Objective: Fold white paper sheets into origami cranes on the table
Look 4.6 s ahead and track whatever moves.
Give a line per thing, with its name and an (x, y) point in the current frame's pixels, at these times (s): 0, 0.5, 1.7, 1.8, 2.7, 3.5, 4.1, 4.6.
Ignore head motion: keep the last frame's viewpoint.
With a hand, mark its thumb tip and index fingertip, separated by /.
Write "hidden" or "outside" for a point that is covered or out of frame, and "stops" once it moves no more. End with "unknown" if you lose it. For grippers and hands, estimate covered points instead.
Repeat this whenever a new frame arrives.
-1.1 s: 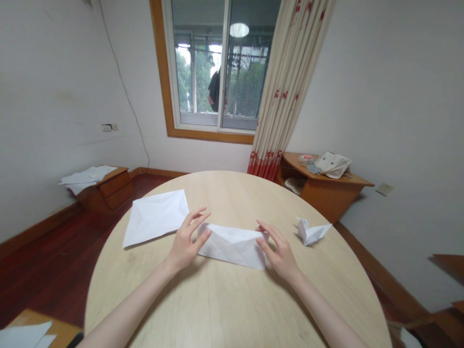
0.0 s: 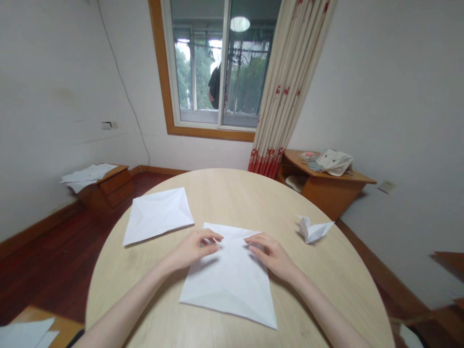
white origami paper sheet: (231, 271) (231, 271) (229, 255) (229, 255) (229, 255) (229, 254) (231, 250) (230, 243)
left hand: (220, 248)/(224, 242) (229, 277)/(228, 254) (218, 252)/(226, 242) (217, 252)/(227, 246) (221, 307)/(230, 254) (211, 293)/(231, 260) (208, 268)/(212, 268) (213, 248)/(215, 248)
right hand: (249, 247)/(243, 244) (255, 257)/(232, 245) (253, 264)/(239, 264) (253, 264)/(239, 264) (251, 310)/(238, 251) (254, 312)/(235, 260) (256, 288)/(242, 259) (257, 260)/(249, 257)

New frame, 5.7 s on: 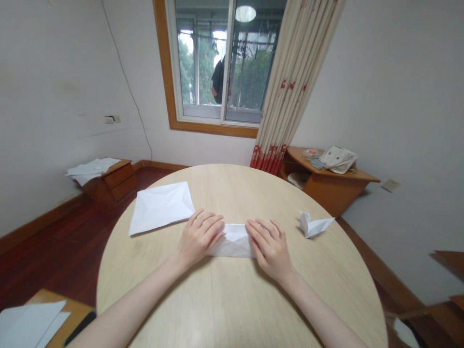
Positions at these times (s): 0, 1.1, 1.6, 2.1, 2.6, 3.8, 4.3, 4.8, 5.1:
left hand: (222, 232)/(226, 224) (227, 249)/(227, 230) (228, 251)/(228, 231) (226, 253)/(227, 231) (215, 256)/(217, 227) (212, 257)/(221, 222) (215, 241)/(221, 210) (220, 236)/(226, 221) (222, 237)/(226, 227)
right hand: (254, 238)/(242, 223) (236, 249)/(233, 231) (233, 253)/(231, 231) (235, 252)/(232, 232) (249, 255)/(254, 226) (255, 259)/(253, 220) (255, 248)/(252, 216) (258, 237)/(252, 221) (258, 235)/(249, 224)

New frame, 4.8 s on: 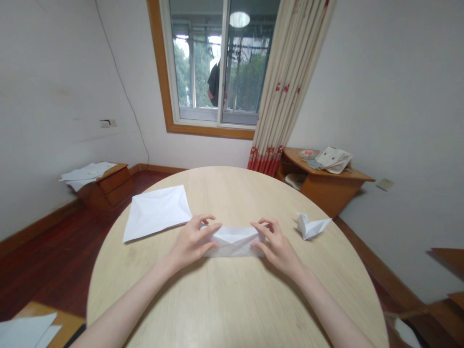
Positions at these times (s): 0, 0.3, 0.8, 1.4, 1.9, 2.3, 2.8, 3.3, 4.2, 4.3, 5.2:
left hand: (216, 240)/(222, 225) (218, 242)/(223, 231) (220, 242)/(221, 243) (218, 242)/(220, 245) (220, 241)/(224, 237) (220, 239)/(224, 229) (225, 247)/(227, 231) (203, 247)/(224, 227) (213, 229)/(215, 228) (213, 227)/(216, 226) (222, 237)/(223, 220)
right hand: (255, 240)/(249, 224) (255, 239)/(246, 227) (256, 238)/(247, 227) (261, 241)/(248, 237) (261, 240)/(249, 237) (259, 240)/(248, 235) (258, 241)/(246, 235) (261, 239)/(247, 228) (258, 237)/(256, 220) (257, 235)/(256, 218) (252, 233)/(244, 222)

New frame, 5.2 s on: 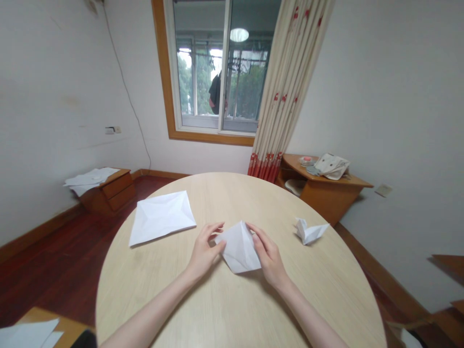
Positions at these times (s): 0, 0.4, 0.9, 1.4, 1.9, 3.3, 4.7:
white origami paper sheet: (240, 247) (241, 249) (242, 251) (244, 248) (242, 244) (230, 265) (234, 260)
left hand: (225, 241)/(226, 225) (225, 243)/(227, 230) (227, 247)/(228, 230) (233, 246)/(224, 228) (230, 240)/(228, 243) (216, 246)/(224, 238) (224, 260)/(235, 251)
right hand: (254, 237)/(245, 227) (247, 248)/(251, 222) (250, 243)/(252, 223) (253, 239)/(260, 220) (249, 244)/(256, 222) (237, 265)/(225, 254) (238, 272)/(233, 246)

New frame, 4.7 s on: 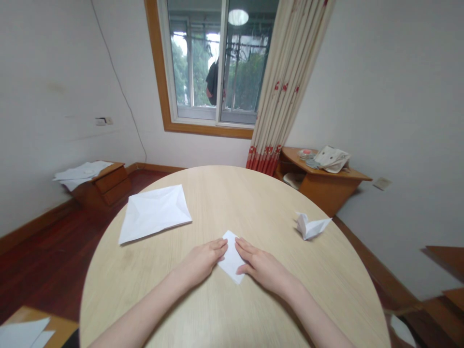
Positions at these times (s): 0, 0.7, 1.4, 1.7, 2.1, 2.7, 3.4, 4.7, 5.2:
left hand: (221, 257)/(232, 247) (230, 278)/(231, 245) (233, 278)/(231, 234) (232, 277)/(224, 226) (233, 277)/(226, 227) (234, 280)/(230, 244) (233, 279)/(230, 240) (233, 279)/(230, 233) (233, 282)/(234, 243)
right hand: (236, 270)/(231, 242) (235, 275)/(232, 247) (238, 261)/(231, 255) (243, 256)/(237, 258) (246, 243)/(242, 245) (247, 238)/(244, 239) (254, 245)/(243, 246) (253, 242)/(242, 234) (249, 249)/(236, 244)

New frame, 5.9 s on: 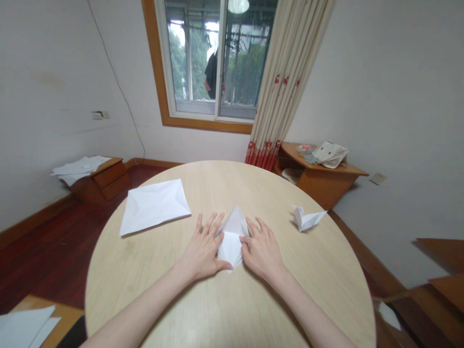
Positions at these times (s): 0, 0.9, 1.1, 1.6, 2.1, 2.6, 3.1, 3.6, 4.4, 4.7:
left hand: (234, 269)/(227, 237) (233, 256)/(224, 235) (233, 259)/(225, 234) (230, 260)/(228, 234) (223, 254)/(225, 241) (222, 244)/(220, 245) (225, 251)/(222, 246) (223, 249)/(222, 245) (211, 239)/(215, 235) (208, 236)/(216, 226)
right hand: (245, 244)/(239, 241) (249, 243)/(244, 241) (252, 243)/(241, 238) (249, 245)/(233, 240) (250, 243)/(243, 246) (246, 243)/(241, 246) (242, 242)/(238, 246) (239, 244)/(235, 247) (238, 245)/(231, 247) (236, 244)/(229, 231)

